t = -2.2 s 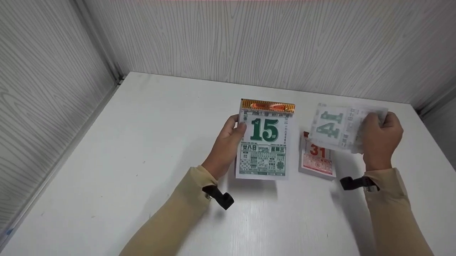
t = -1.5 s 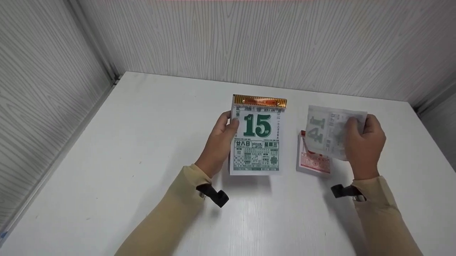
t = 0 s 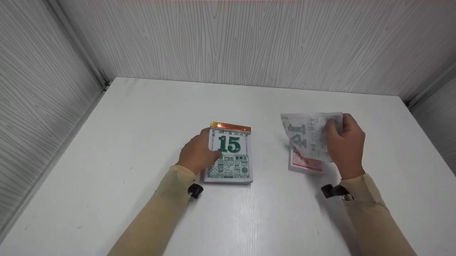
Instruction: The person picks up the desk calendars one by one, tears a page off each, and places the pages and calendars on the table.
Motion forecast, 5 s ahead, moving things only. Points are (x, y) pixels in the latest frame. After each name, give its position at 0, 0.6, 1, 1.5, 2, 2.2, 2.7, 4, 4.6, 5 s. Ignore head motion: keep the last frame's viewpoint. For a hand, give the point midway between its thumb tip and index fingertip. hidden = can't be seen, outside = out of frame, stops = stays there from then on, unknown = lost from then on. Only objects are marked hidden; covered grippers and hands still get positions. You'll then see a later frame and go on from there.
large green tear-off calendar: (229, 153) (220, 152) (220, 152) (210, 151) stops
green calendar page 14: (313, 137) (312, 137) (310, 138) (310, 138) (312, 134) (293, 126) (260, 149) (254, 157) (258, 158) (254, 157)
left hand: (213, 137) (223, 140) (237, 153) (226, 152) stops
right hand: (326, 115) (326, 116) (323, 118) (323, 118) (318, 114) (294, 123) (262, 155) (258, 172) (262, 173) (257, 176)

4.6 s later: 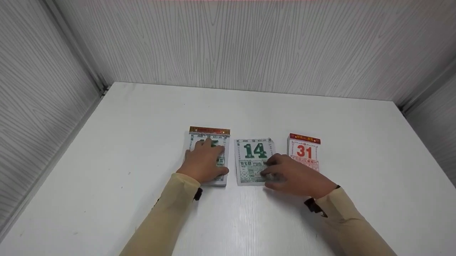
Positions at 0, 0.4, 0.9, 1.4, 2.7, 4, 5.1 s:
small red tear-off calendar: (304, 154) (304, 154) (304, 154) (304, 154) (303, 153) (302, 147) (292, 138)
left hand: (223, 156) (223, 156) (224, 156) (223, 156) (224, 155) (246, 143) (248, 145)
right hand: (260, 178) (255, 180) (259, 171) (317, 146) (307, 153) (307, 137) (297, 130)

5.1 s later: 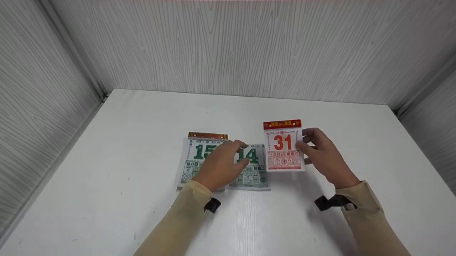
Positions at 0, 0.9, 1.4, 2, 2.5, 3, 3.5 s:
small red tear-off calendar: (284, 146) (269, 155) (266, 157) (266, 157) (267, 154) (265, 154) (262, 151)
left hand: (246, 150) (253, 144) (252, 142) (253, 141) (250, 136) (245, 134) (241, 130)
right hand: (293, 135) (278, 142) (274, 144) (275, 143) (275, 141) stops

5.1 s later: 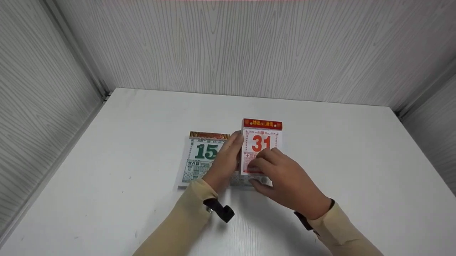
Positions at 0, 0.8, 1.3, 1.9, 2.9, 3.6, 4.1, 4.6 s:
left hand: (240, 127) (242, 130) (244, 130) (238, 128) (236, 127) (249, 135) (246, 131) (247, 135)
right hand: (249, 170) (247, 174) (249, 173) (249, 171) (255, 164) (261, 154) (248, 160) (247, 155)

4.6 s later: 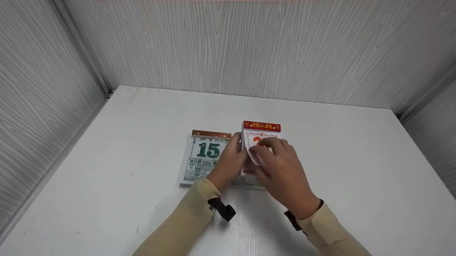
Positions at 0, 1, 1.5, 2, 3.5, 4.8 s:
red calendar page 31: (260, 146) (264, 145) (264, 145) (264, 145) (268, 140) (273, 133)
left hand: (249, 134) (249, 130) (246, 127) (245, 125) (250, 130) (251, 132)
right hand: (250, 154) (260, 144) (263, 142) (262, 143) (268, 128) (268, 112)

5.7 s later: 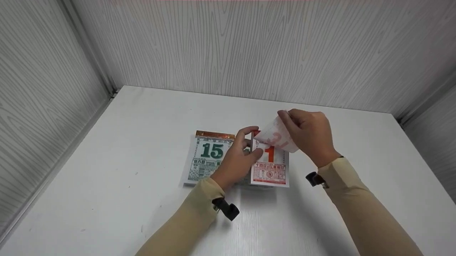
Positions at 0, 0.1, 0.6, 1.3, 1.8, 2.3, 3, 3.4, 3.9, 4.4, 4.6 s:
red calendar page 31: (279, 135) (278, 135) (280, 135) (283, 134) (282, 134) (290, 131) (310, 129) (317, 138) (317, 143) (319, 146) (321, 146)
right hand: (277, 115) (276, 113) (278, 113) (285, 113) (285, 114) (295, 112) (320, 109) (330, 121) (328, 122) (330, 126) (332, 125)

